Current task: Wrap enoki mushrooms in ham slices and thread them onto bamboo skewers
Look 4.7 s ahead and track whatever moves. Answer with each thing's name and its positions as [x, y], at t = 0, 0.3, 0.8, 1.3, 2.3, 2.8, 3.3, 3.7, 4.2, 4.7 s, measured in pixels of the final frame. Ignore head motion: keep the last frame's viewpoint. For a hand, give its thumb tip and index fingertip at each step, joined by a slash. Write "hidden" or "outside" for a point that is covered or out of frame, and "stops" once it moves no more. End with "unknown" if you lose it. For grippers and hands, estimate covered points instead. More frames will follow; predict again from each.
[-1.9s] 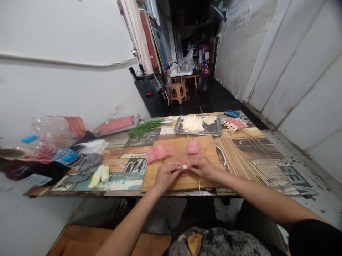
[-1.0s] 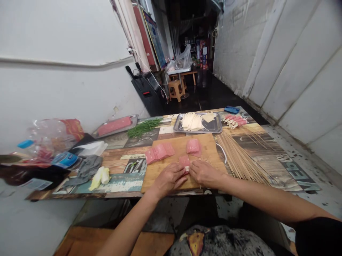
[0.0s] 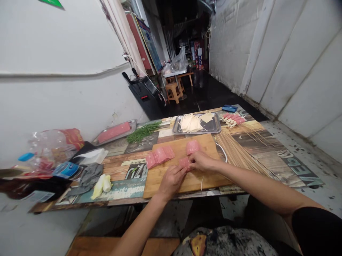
left hand: [187, 173]/[189, 170] [187, 170]/[190, 169] [185, 170]/[187, 169] [186, 169]/[190, 169] [185, 169]/[184, 170] [183, 169]/[184, 169] [182, 168]/[183, 168] [181, 168]/[182, 170] [182, 166]/[183, 169] [182, 164]/[183, 165]
right hand: [189, 168]/[193, 168] [187, 168]/[185, 166] [185, 169]/[187, 169] [185, 168]/[184, 167] [183, 169]/[183, 168] [184, 168]/[185, 168] [185, 167]/[186, 169] [185, 167]/[186, 166] [185, 165]/[188, 166] [186, 162]/[187, 164]

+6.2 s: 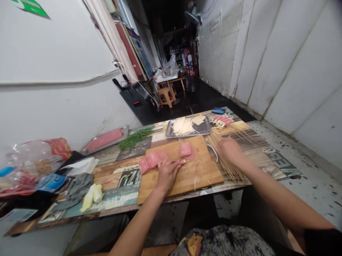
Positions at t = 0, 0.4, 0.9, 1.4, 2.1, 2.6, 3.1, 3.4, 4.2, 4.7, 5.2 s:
pink ham slice: [178, 162] [179, 162] [179, 162] [179, 162] [179, 162] [179, 162] [179, 163] [182, 164] [202, 150] stops
small enoki mushroom bunch: [183, 161] [183, 161] [183, 161] [183, 161] [183, 161] [183, 161] [182, 161] [186, 161] [201, 154] [198, 154] [198, 154]
bamboo skewer: hidden hidden [206, 169] [196, 177] [195, 177] [192, 176] [187, 171] [191, 172] [210, 155] hidden hidden
left hand: [180, 165]/[182, 163] [181, 165]/[182, 162] [181, 164]/[182, 161] [181, 164]/[182, 161] [180, 164]/[182, 161] [180, 164]/[182, 162] [181, 165]/[182, 162] [185, 166]/[184, 167] [203, 157]/[199, 155] [167, 181]/[170, 186] [167, 181]/[171, 187]
right hand: [218, 149]/[220, 151] [235, 147]/[238, 151] [214, 173]/[207, 171] [204, 187]/[199, 186] [201, 185]/[197, 186] [198, 182]/[196, 186] [189, 172]/[188, 174] [194, 173]/[194, 176] [201, 147]/[202, 148] [154, 164]/[158, 163] [153, 155]/[155, 157]

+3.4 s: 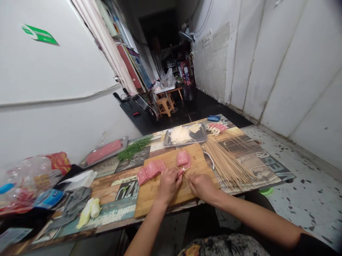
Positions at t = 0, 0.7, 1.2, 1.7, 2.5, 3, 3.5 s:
pink ham slice: [180, 172] [199, 158] stops
small enoki mushroom bunch: [183, 169] [198, 161] [195, 162] stops
bamboo skewer: [188, 180] [206, 162] hidden hidden hidden hidden hidden
pink ham slice: hidden hidden hidden [158, 166] [154, 161] [153, 141] [177, 180]
left hand: [182, 174]/[182, 175] [199, 164]/[195, 162] [165, 190]/[168, 195] [165, 191]/[168, 197] [152, 177]/[156, 169] [150, 178]/[153, 169] [172, 198]/[174, 187]
right hand: [191, 181]/[191, 184] [197, 154]/[198, 155] [152, 173]/[156, 172] [151, 165]/[153, 166] [148, 157]/[148, 159] [147, 140]/[152, 143] [180, 168]/[183, 169]

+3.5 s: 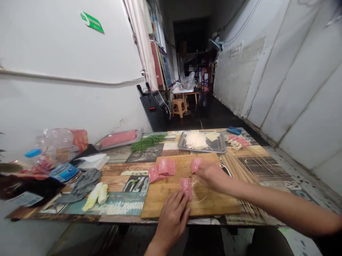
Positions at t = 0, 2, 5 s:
small enoki mushroom bunch: hidden [201, 127] outside
left hand: [185, 209]/[189, 197] [191, 143]/[192, 144] outside
right hand: [197, 177]/[200, 178] [202, 121]/[201, 124] outside

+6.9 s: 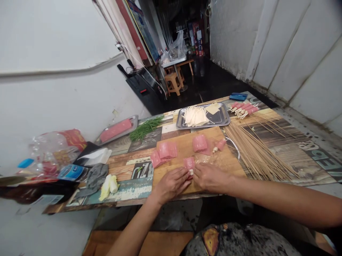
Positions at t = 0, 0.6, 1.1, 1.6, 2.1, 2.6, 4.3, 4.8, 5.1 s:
left hand: [190, 181]/[194, 175] [188, 177]/[193, 174] [191, 174]/[193, 173] [192, 171]/[192, 173] [190, 169]/[189, 173] [188, 172]/[191, 169] [190, 169]/[191, 168] [189, 169]/[190, 172] [187, 169]/[188, 168]
right hand: [196, 178]/[197, 179] [191, 172]/[193, 177] [193, 172]/[192, 174] [189, 172]/[189, 172] [192, 174]/[191, 172] [190, 171]/[191, 171] stops

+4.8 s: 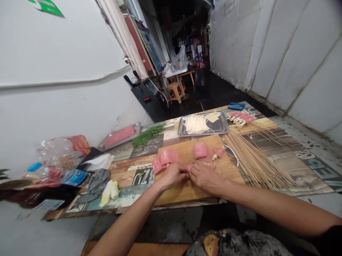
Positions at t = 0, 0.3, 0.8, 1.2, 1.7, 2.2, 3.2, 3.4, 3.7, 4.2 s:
pink ham slice: [221, 152] [221, 152] [221, 152] [221, 152] [221, 152] [221, 152] [220, 154] [204, 174] [204, 181] [203, 181]
small enoki mushroom bunch: [215, 157] [215, 157] [215, 157] [215, 157] [215, 157] [215, 157] [213, 160] [198, 180] [197, 185] [196, 185]
bamboo skewer: hidden hidden hidden hidden hidden hidden [232, 163] [216, 181] [212, 185] [211, 184]
pink ham slice: [186, 169] [187, 170] [187, 169] [187, 169] [187, 166] [188, 165] stops
left hand: [189, 176]/[189, 179] [187, 175]/[188, 175] [188, 172]/[187, 178] [189, 173]/[190, 171] [189, 169]/[189, 171] [190, 168]/[191, 168] [190, 168]/[191, 167] stops
right hand: [190, 177]/[191, 177] [189, 175]/[190, 176] [190, 173]/[190, 174] [190, 170]/[193, 173] [189, 168]/[191, 170] [189, 168]/[191, 170] [242, 166]/[231, 161] [227, 184]/[218, 184] [223, 193]/[213, 189] [222, 193]/[212, 188]

